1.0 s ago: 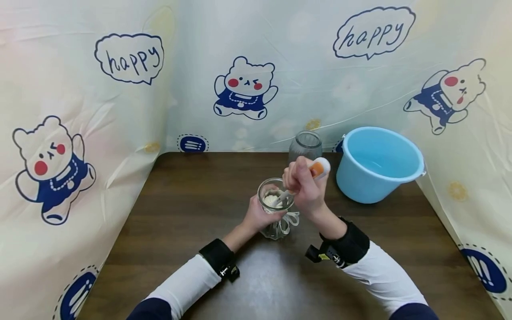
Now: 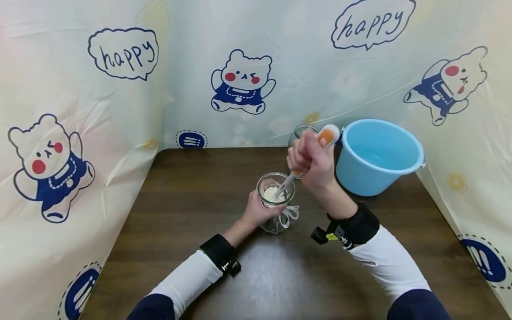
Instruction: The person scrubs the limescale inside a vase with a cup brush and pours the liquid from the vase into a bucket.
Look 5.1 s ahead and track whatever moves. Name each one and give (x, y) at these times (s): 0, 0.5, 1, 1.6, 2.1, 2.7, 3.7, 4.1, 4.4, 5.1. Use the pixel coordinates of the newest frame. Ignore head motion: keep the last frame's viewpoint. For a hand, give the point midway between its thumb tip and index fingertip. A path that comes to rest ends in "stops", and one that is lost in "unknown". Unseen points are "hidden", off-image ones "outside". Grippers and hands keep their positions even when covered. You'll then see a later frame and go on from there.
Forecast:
white and orange cup brush: (293, 175) (289, 179) (285, 185) (285, 183) (283, 178) (279, 184) (277, 190) (282, 184) (279, 188) (282, 189)
right hand: (301, 148) (296, 148) (282, 153) (280, 153) (268, 153) (263, 166) (264, 175) (275, 172) (270, 172) (284, 161)

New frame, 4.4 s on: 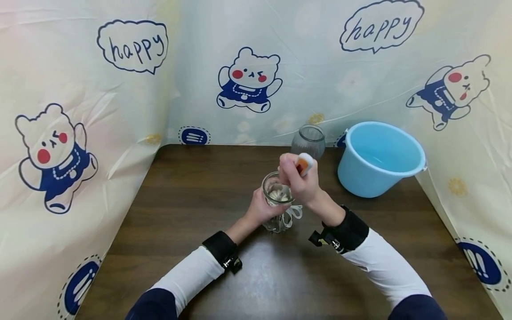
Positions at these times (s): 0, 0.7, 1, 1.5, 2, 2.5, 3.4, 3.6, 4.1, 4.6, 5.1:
white and orange cup brush: (289, 186) (290, 186) (296, 180) (300, 177) (298, 182) (295, 185) (295, 186) (304, 175) (302, 180) (294, 186) (304, 176)
right hand: (281, 170) (293, 160) (292, 155) (295, 153) (290, 154) (282, 166) (284, 167) (303, 153) (307, 158) (293, 157) (301, 147)

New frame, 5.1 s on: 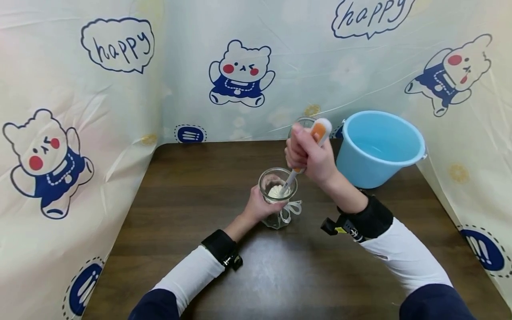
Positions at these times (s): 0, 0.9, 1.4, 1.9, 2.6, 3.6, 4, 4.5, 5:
white and orange cup brush: (294, 172) (277, 172) (275, 168) (275, 171) (283, 170) (283, 188) (281, 192) (281, 194) (286, 181)
right hand: (290, 143) (254, 140) (251, 138) (248, 151) (273, 147) (272, 168) (269, 182) (271, 188) (275, 172)

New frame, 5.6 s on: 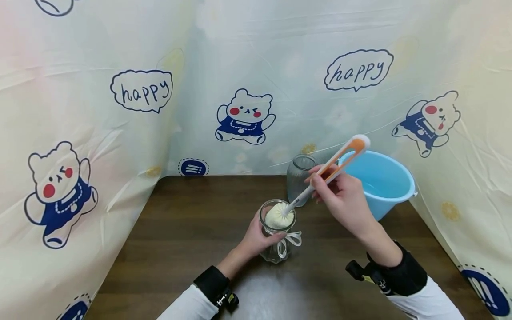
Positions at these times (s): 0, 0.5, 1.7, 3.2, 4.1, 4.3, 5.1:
white and orange cup brush: (313, 187) (359, 178) (364, 242) (367, 259) (366, 256) (369, 259) (369, 259)
left hand: (273, 221) (274, 222) (274, 222) (273, 222) (252, 210) (240, 205) (219, 208)
right hand: (303, 179) (356, 166) (340, 226) (344, 248) (322, 222) (310, 216) (278, 218)

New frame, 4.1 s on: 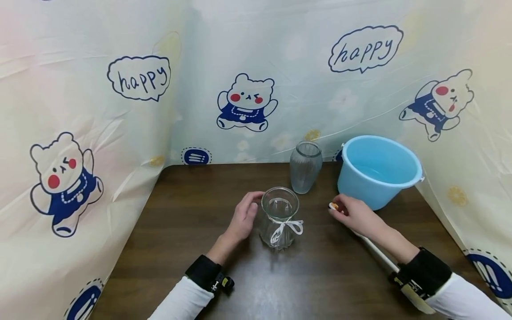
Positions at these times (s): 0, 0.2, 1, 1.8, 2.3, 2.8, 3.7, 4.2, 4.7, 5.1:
clear glass vase with white ribbon bow: (279, 222) (279, 222) (279, 222) (278, 222) (290, 223) (362, 186) (421, 133) (426, 132) (426, 136) (423, 137)
left hand: (255, 199) (242, 194) (222, 197) (221, 208) stops
right hand: (325, 210) (313, 204) (281, 207) (269, 210) (280, 209) (351, 170) (403, 124) (394, 133) (389, 147) (386, 153)

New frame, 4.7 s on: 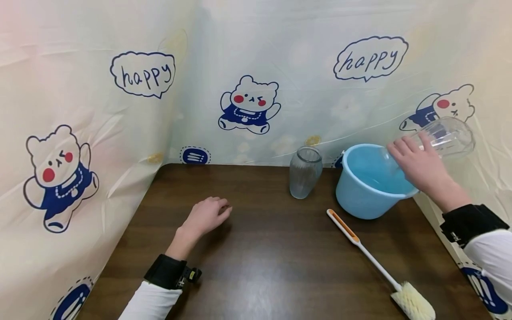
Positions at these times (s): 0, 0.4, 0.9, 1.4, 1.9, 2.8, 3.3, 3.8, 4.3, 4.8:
clear glass vase with white ribbon bow: (428, 147) (424, 148) (432, 149) (409, 152) (372, 165) (286, 174) (260, 171) (255, 173) stops
left hand: (223, 210) (223, 211) (223, 212) (221, 214) (221, 214) (215, 214) (213, 216) (212, 218) (215, 216) (222, 214)
right hand: (390, 156) (387, 162) (392, 157) (385, 151) (359, 156) (275, 159) (252, 156) (248, 159) (246, 160) (263, 164)

